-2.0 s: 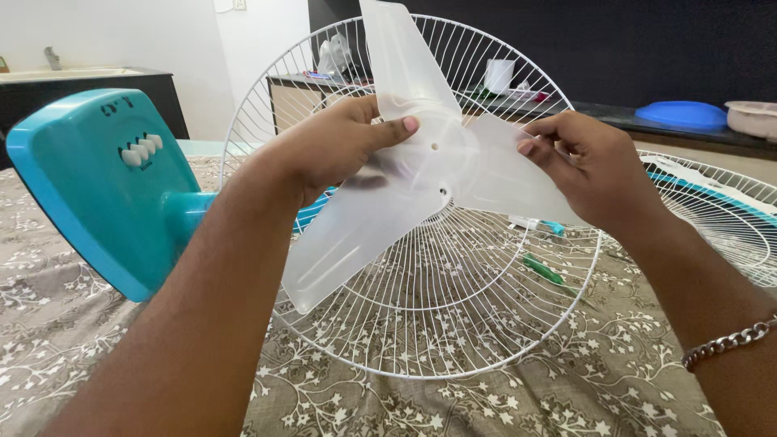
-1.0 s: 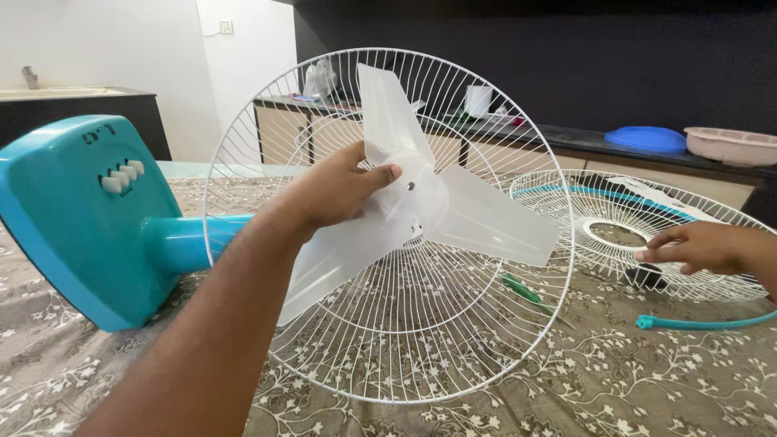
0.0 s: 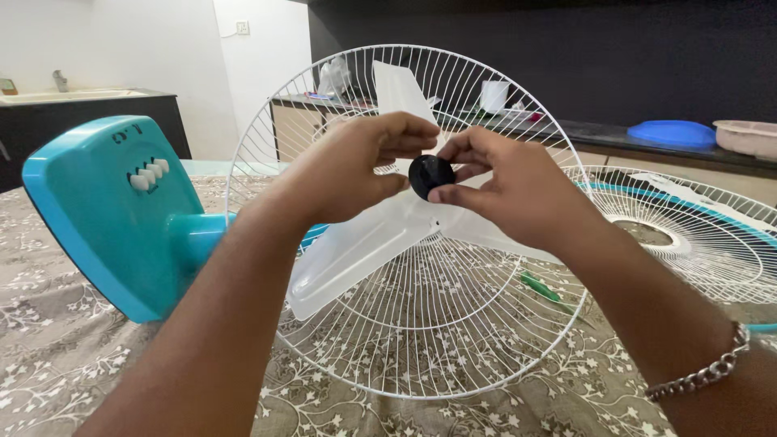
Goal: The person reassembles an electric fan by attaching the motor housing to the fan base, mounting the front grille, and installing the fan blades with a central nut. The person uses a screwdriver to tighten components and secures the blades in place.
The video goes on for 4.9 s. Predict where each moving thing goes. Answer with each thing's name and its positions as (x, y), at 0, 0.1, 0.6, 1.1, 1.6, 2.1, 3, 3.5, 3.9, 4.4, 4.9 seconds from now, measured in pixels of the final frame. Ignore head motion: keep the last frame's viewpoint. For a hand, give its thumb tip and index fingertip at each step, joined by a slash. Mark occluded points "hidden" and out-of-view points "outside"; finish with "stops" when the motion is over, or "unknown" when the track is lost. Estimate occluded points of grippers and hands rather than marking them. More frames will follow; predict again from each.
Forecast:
translucent three-blade fan propeller: (419, 202) (419, 202) (419, 202) (440, 188) (446, 189) (439, 185) (444, 187) (439, 187) (457, 187) (445, 191) (441, 188)
left hand: (408, 188)/(432, 133) (412, 194)/(434, 150) (434, 193)/(445, 152) (443, 201)/(411, 172) (473, 193)/(449, 175) (436, 200)/(408, 175) (431, 205)/(424, 175) (451, 192)/(402, 130) (467, 182)/(433, 121) (433, 213)/(423, 174) (454, 194)/(421, 144)
right hand: (433, 198)/(444, 158) (430, 202)/(438, 161) (438, 202)/(475, 148) (440, 267)/(478, 273) (472, 171)/(495, 191) (487, 156)/(506, 168) (486, 165)/(505, 158) (469, 214)/(498, 172) (481, 322)/(469, 281) (479, 237)/(482, 217) (488, 175)/(494, 140)

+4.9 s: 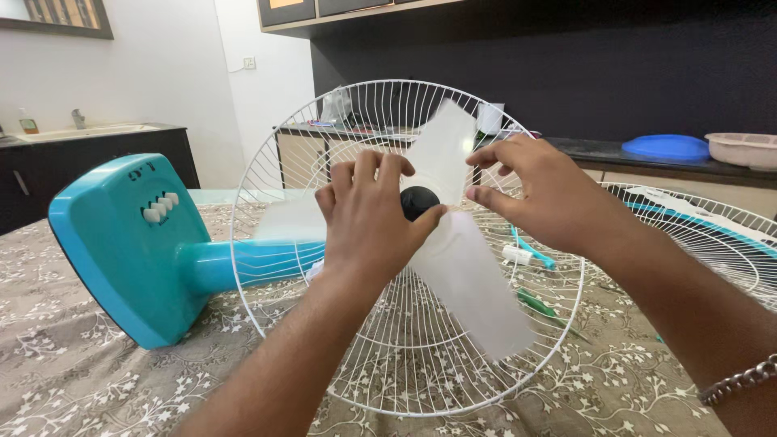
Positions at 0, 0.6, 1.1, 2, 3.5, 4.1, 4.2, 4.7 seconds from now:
left hand: (440, 216)/(407, 172) (448, 217)/(430, 190) (430, 220)/(399, 182) (430, 224)/(427, 184) (431, 221)/(420, 192) (447, 221)/(405, 191) (445, 226)/(400, 209) (419, 225)/(425, 159)
right hand: (469, 198)/(474, 165) (464, 207)/(480, 160) (450, 209)/(469, 162) (446, 204)/(455, 182) (469, 218)/(469, 215) (399, 258)/(396, 284) (391, 253)/(382, 279) (465, 199)/(467, 187)

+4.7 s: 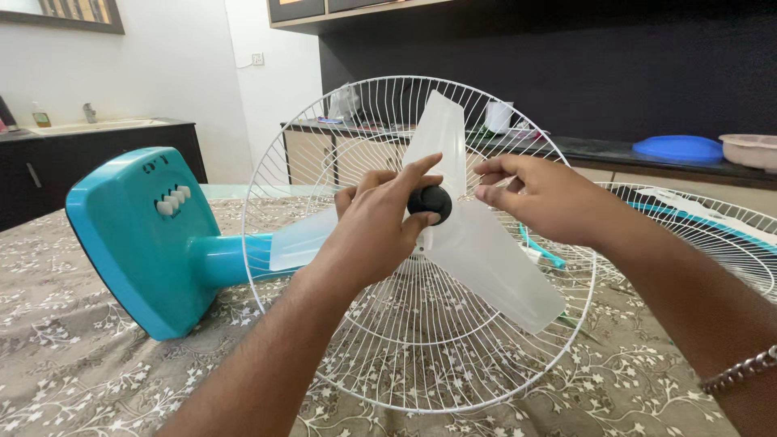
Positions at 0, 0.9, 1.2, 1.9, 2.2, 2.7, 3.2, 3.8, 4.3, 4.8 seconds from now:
left hand: (430, 223)/(437, 157) (439, 216)/(438, 175) (449, 213)/(418, 177) (461, 198)/(400, 204) (458, 194)/(406, 206) (460, 214)/(396, 218) (456, 204)/(400, 216) (457, 215)/(408, 197) (440, 219)/(444, 188) (452, 217)/(422, 194)
right hand: (476, 197)/(478, 186) (422, 258)/(415, 269) (461, 215)/(471, 221) (485, 236)/(493, 241) (416, 274)/(414, 289) (394, 253)/(388, 276) (479, 261)/(480, 267) (381, 262)/(374, 280) (482, 258)/(477, 267) (387, 273)/(375, 290)

